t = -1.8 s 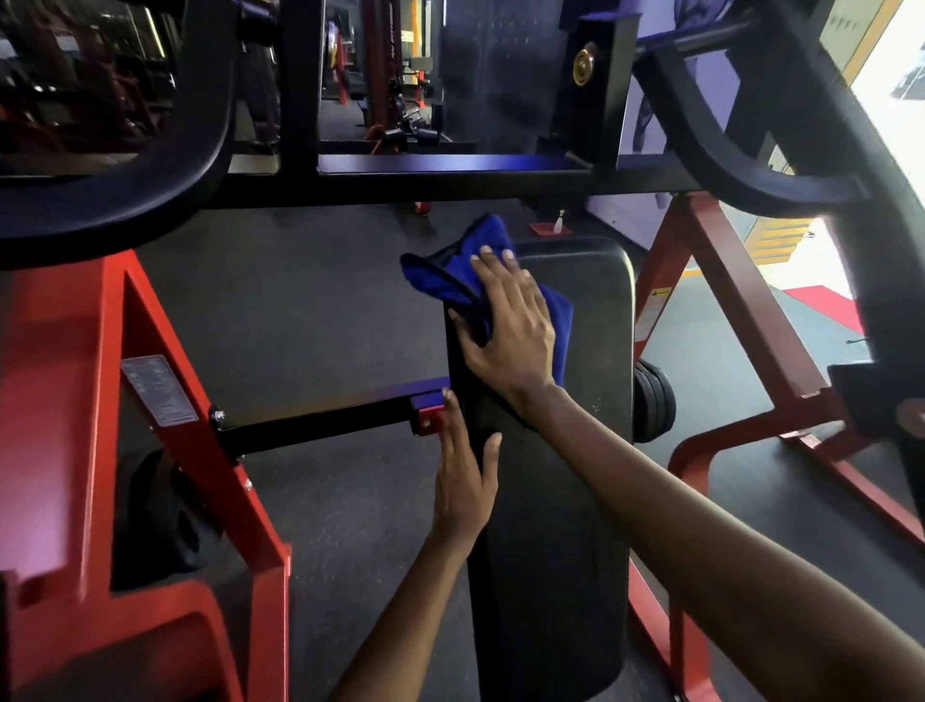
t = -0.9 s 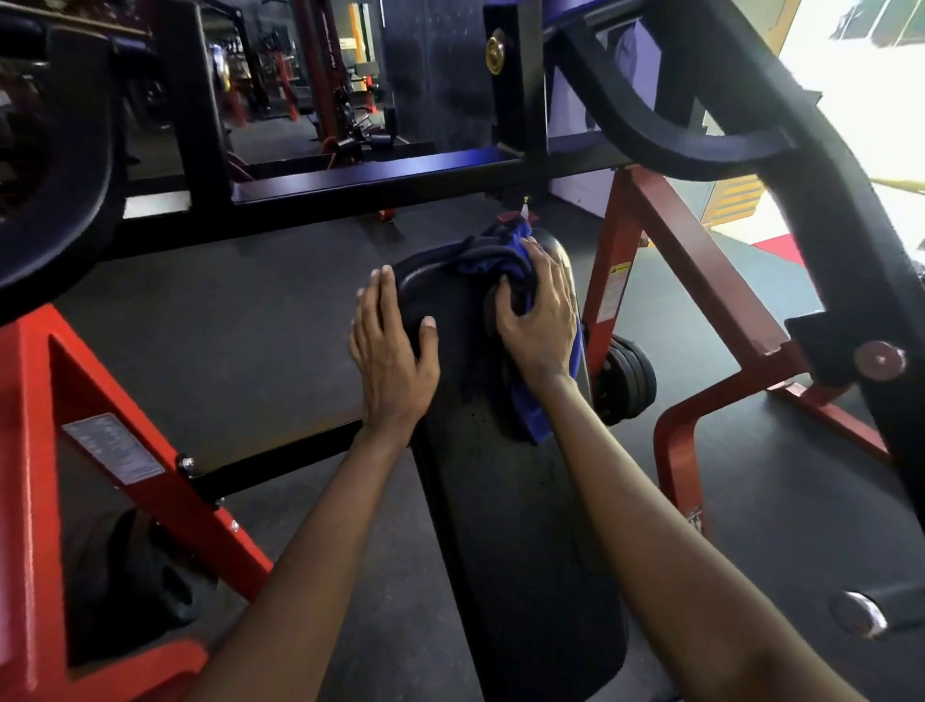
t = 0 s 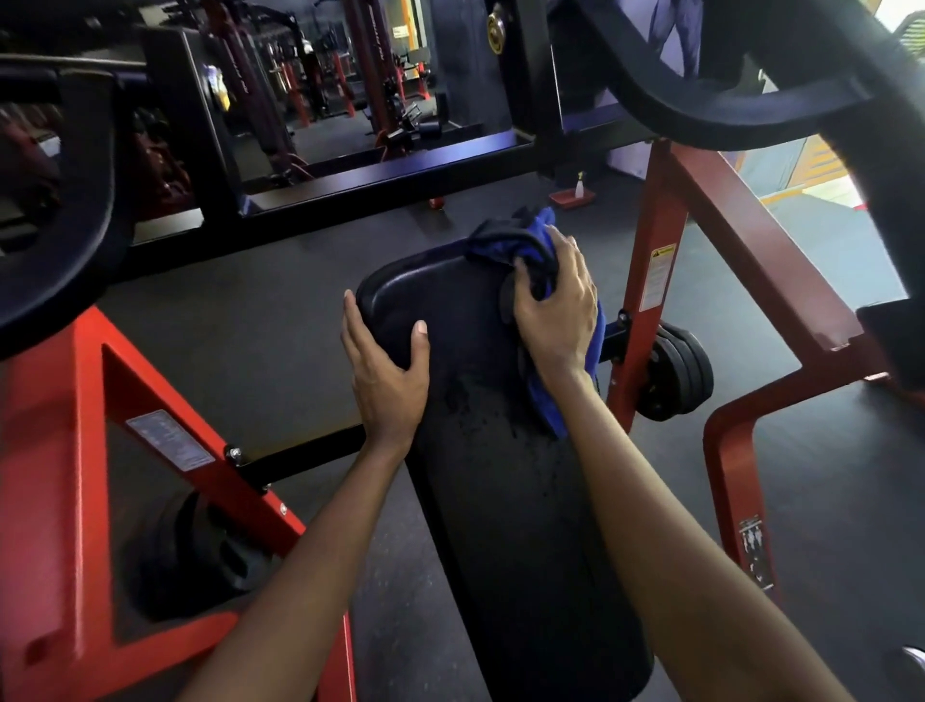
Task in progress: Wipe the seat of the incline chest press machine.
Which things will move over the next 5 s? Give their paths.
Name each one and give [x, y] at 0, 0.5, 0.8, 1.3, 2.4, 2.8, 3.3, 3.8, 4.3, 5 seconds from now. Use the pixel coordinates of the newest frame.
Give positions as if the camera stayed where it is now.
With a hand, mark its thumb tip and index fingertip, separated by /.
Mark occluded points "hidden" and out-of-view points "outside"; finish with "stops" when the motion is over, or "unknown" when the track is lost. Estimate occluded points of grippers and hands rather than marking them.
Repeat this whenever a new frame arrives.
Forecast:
blue and grey cleaning cloth: [538, 297] [534, 293] [507, 331] [430, 319] [475, 386] [534, 343] [557, 337] [576, 375] [534, 365] [436, 406]
left hand: [420, 323]/[349, 296] [421, 361]/[349, 326] [417, 392]/[360, 359] [414, 404]/[363, 369] [414, 414]/[364, 366] [408, 353]/[348, 323] [417, 355]/[351, 326] [421, 360]/[353, 333] [411, 393]/[363, 357] [357, 297]/[367, 265]
right hand: [528, 268]/[554, 240] [504, 252]/[539, 228] [471, 301]/[500, 258] [399, 294]/[408, 247] [463, 380]/[489, 328] [521, 311]/[550, 259] [555, 288]/[579, 255] [562, 324]/[587, 301] [509, 328]/[528, 292] [404, 412]/[404, 374]

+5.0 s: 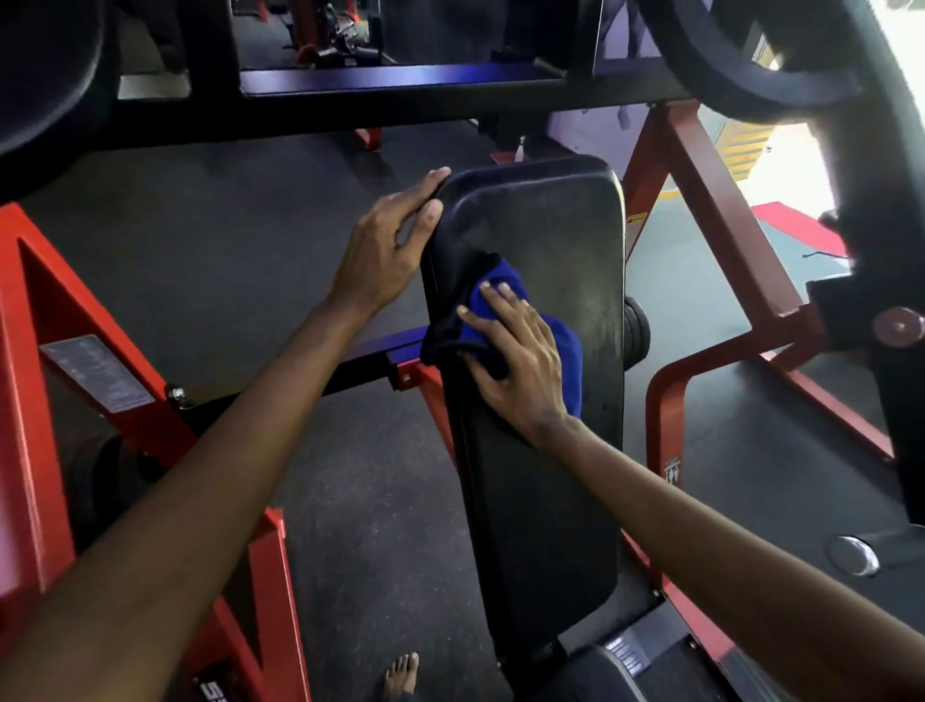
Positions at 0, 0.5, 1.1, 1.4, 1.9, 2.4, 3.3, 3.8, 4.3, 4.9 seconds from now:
blue and grey cleaning cloth: [503, 333] [511, 372] [543, 287] [556, 268] [562, 253] [603, 277] [515, 415] [511, 442] [515, 434] [528, 452]
left hand: [432, 206]/[440, 172] [431, 212]/[436, 175] [431, 222]/[423, 186] [445, 252]/[409, 212] [461, 303]/[415, 263] [466, 313]/[417, 274] [474, 245]/[427, 182] [471, 273]/[409, 223] [475, 296]/[413, 248] [475, 299]/[413, 252]
right hand: [467, 339]/[469, 298] [469, 396]/[447, 361] [509, 251]/[528, 205] [506, 219]/[533, 177] [508, 206]/[523, 174] [581, 226]/[600, 197] [468, 416]/[467, 370] [461, 459]/[441, 416] [474, 425]/[500, 384] [491, 455]/[508, 417]

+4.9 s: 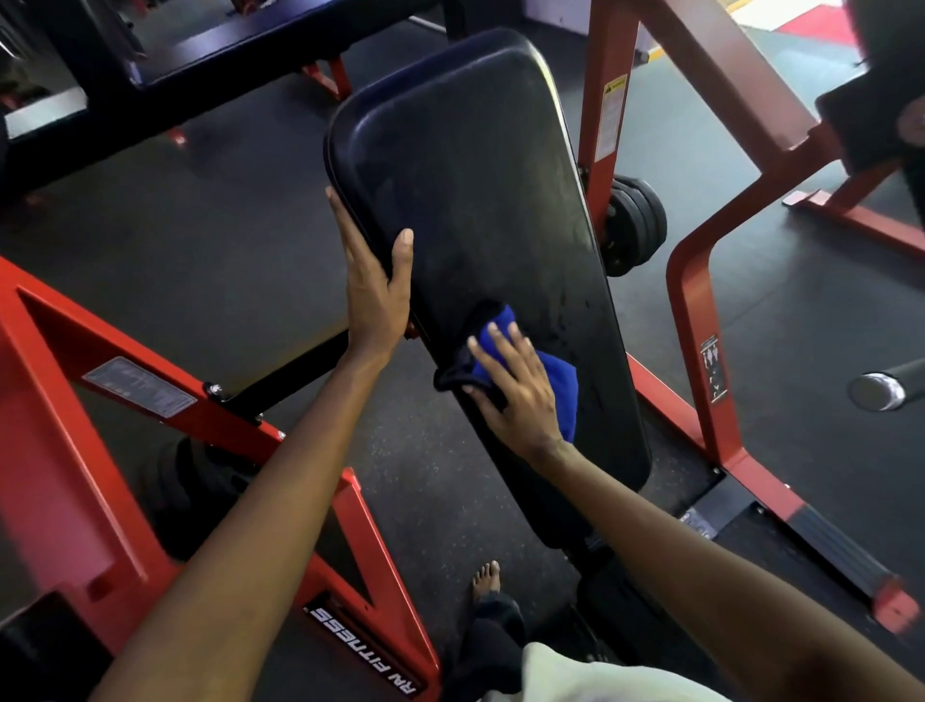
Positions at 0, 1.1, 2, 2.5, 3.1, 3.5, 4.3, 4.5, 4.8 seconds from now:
blue and grey cleaning cloth: [509, 368] [570, 314] [586, 248] [607, 286] [586, 324] [530, 333] [520, 402] [500, 392] [585, 398]
left hand: [406, 231]/[335, 201] [429, 255]/[384, 186] [471, 154]/[434, 79] [436, 176]/[335, 153] [425, 200]/[323, 175] [422, 220]/[323, 182] [431, 267]/[357, 232] stops
right hand: [474, 378]/[481, 338] [545, 303]/[569, 258] [563, 191]/[584, 175] [583, 238]/[600, 215] [561, 303]/[578, 278] [483, 338]/[481, 302] [485, 416]/[447, 385] [469, 417]/[436, 380] [583, 395]/[583, 358]

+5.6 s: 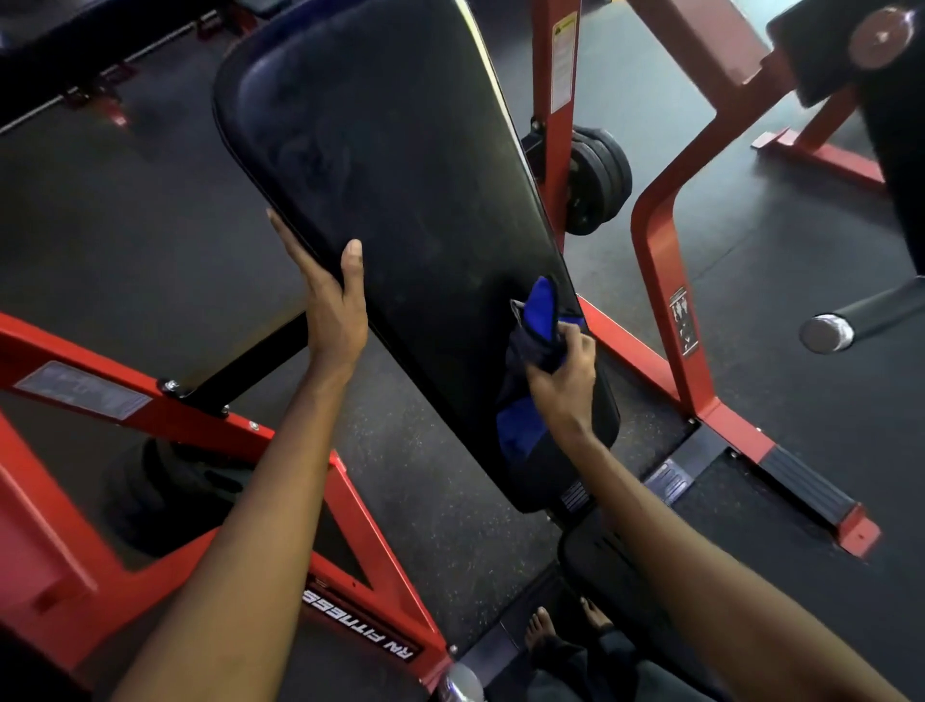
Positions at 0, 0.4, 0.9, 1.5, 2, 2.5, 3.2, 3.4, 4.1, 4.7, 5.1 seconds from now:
blue and grey cleaning cloth: [532, 359] [546, 324] [470, 358] [445, 394] [475, 419] [507, 424] [505, 480] [527, 482] [560, 452] [526, 407] [569, 409]
left hand: [354, 243]/[279, 219] [353, 238]/[278, 216] [350, 245]/[277, 223] [366, 261]/[296, 240] [420, 320]/[347, 296] [445, 354]/[371, 328] stops
right hand: [521, 361]/[545, 333] [537, 341]/[567, 306] [454, 396]/[453, 358] [416, 432]/[423, 390] [458, 429]/[483, 402] [488, 426]/[514, 417] [539, 474]/[543, 484] [553, 484]/[554, 491] [547, 442]/[563, 451] [502, 390]/[532, 373] [553, 393]/[574, 392]

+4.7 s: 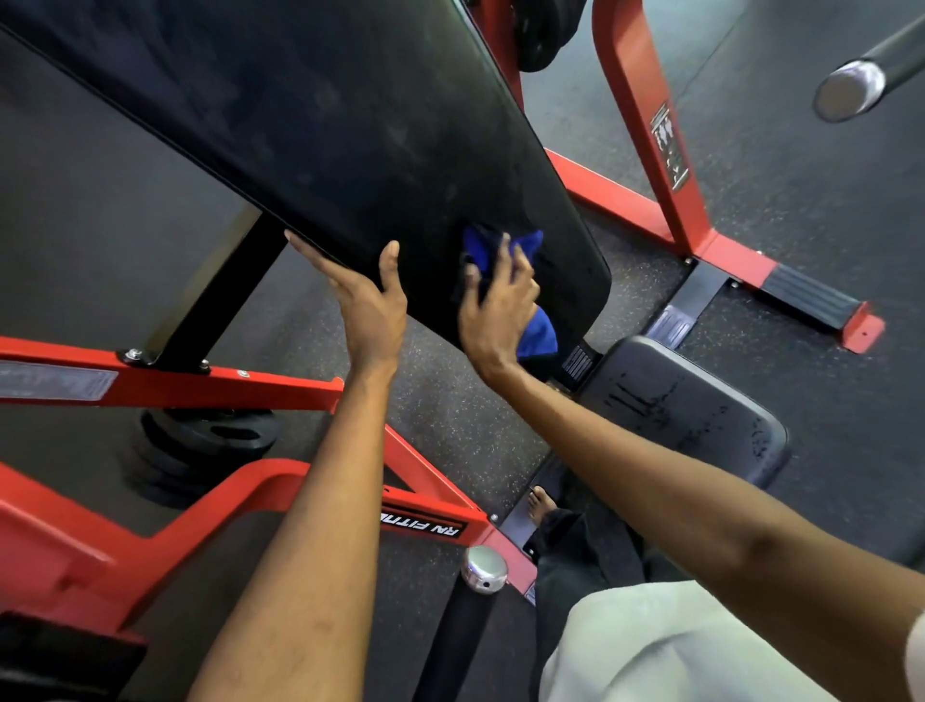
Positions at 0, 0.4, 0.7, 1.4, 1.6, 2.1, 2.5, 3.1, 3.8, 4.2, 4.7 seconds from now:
blue and grey cleaning cloth: [503, 282] [552, 273] [542, 260] [486, 148] [512, 141] [445, 26] [513, 133] [550, 183] [559, 228] [583, 257] [590, 280]
left hand: [394, 240]/[299, 238] [396, 239]/[298, 234] [392, 235]/[277, 232] [259, 9]/outside outside outside outside [321, 126]/[192, 166] [407, 223]/[322, 255] [451, 268]/[377, 284] [473, 306]/[422, 313]
right hand: [471, 270]/[501, 242] [531, 259]/[555, 253] [518, 243]/[543, 220] [454, 128]/[480, 91] [469, 97]/[499, 68] outside [505, 75]/[512, 93] [555, 156]/[573, 161] [539, 226]/[557, 203] [582, 249]/[592, 249] [599, 270]/[617, 269]

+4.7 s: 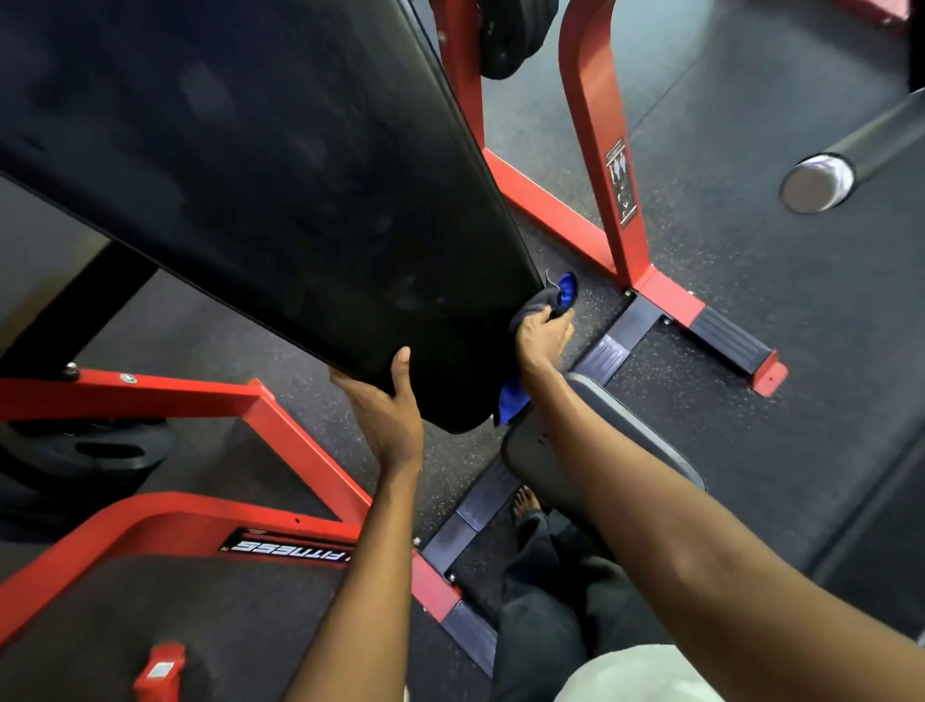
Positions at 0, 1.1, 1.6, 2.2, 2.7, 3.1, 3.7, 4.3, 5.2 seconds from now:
blue and grey cleaning cloth: [535, 321] [531, 324] [556, 376] [417, 223] [423, 241] [464, 309] [447, 353] [376, 308] [406, 282]
left hand: [403, 350]/[343, 350] [404, 349]/[344, 348] [409, 369]/[365, 373] [435, 401]/[377, 383] [456, 393]/[402, 415] [508, 438]/[479, 454] [575, 449]/[532, 479] [453, 393]/[417, 418] [453, 392]/[414, 417]
right hand: [545, 313]/[563, 311] [534, 326]/[558, 318] [530, 353]/[523, 342] [448, 262]/[371, 244] [455, 269]/[402, 300] [502, 336]/[467, 371] [481, 384]/[452, 414] [426, 310]/[377, 342] [444, 308]/[390, 326]

